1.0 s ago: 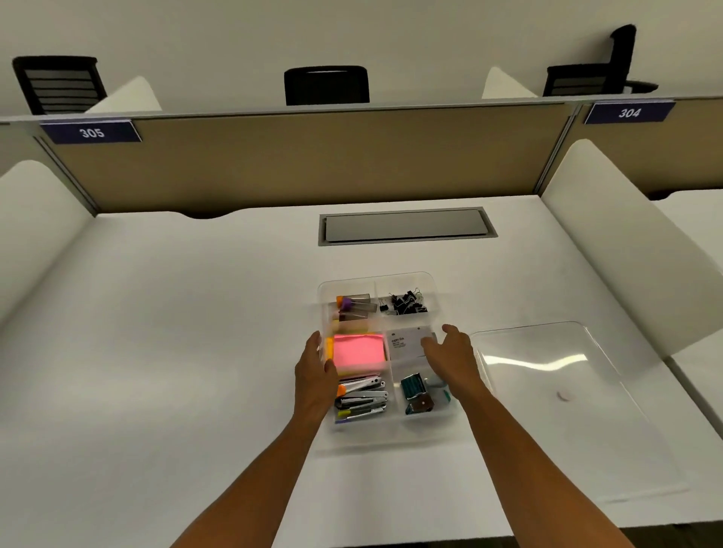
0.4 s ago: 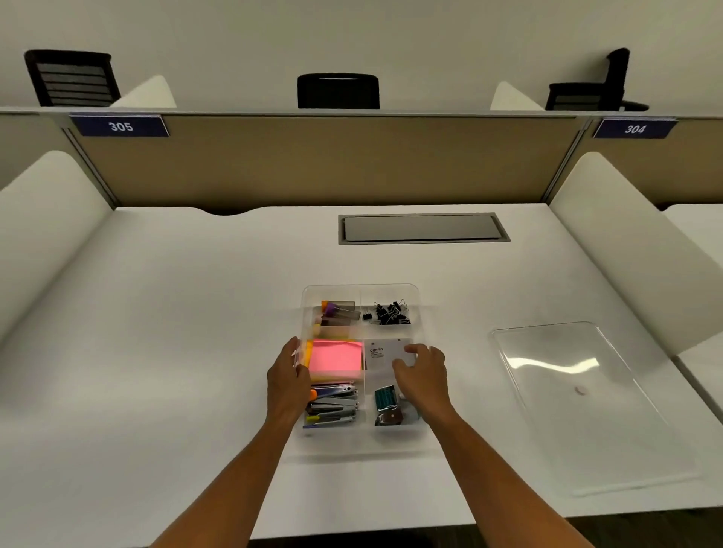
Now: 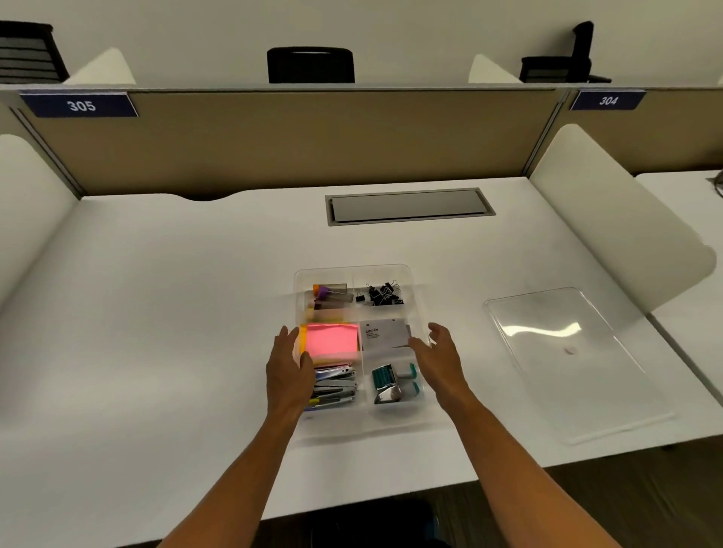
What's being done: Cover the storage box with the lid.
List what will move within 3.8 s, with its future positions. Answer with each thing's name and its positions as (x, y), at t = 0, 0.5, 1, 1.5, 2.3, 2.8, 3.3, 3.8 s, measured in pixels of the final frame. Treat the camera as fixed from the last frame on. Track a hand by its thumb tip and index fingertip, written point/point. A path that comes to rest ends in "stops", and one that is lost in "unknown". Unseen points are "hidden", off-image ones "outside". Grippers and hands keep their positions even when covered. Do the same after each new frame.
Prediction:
clear plastic lid: (571, 353) (571, 353) (571, 353) (591, 377) (567, 290) (534, 276) (459, 287) (385, 305)
left hand: (305, 355)/(297, 330) (415, 369)/(420, 343) (547, 390)/(542, 358) (553, 369)/(541, 353) (533, 322)/(504, 323) (470, 326)/(463, 298) (391, 301)/(382, 271) (320, 315)/(310, 290)
right hand: (413, 338)/(431, 323) (484, 350)/(498, 333) (539, 471)/(555, 403) (634, 446)/(609, 418) outside (662, 343)/(677, 307) (520, 313)/(533, 283) (420, 323)/(452, 293)

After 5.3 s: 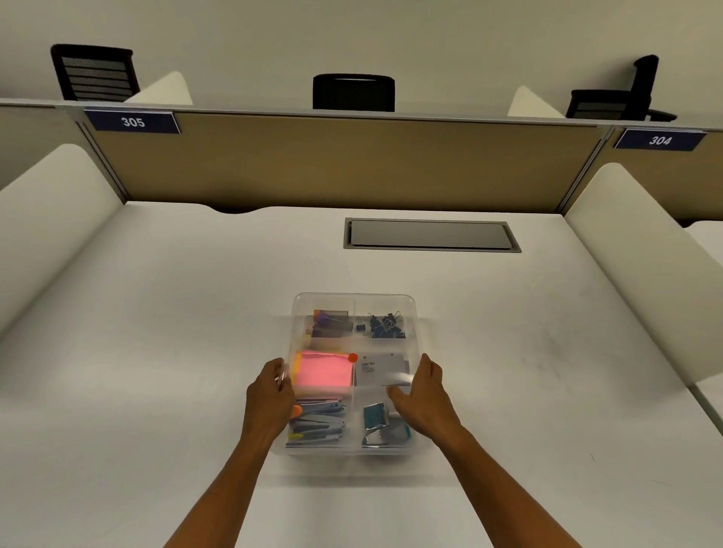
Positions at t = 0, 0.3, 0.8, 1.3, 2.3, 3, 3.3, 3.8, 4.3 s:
left hand: (289, 376)/(279, 359) (330, 351)/(310, 317) (351, 361)/(329, 320) (305, 298)/(301, 294) (297, 316)/(297, 326) (279, 389)/(281, 393) (274, 421)/(276, 422) (274, 429)/(277, 432) (329, 393)/(301, 359)
right hand: (384, 386)/(414, 353) (371, 360)/(401, 321) (369, 362)/(391, 324) (410, 306)/(419, 300) (411, 324)/(412, 330) (421, 387)/(424, 402) (421, 422)/(427, 435) (426, 430)/(431, 436) (383, 401)/(410, 358)

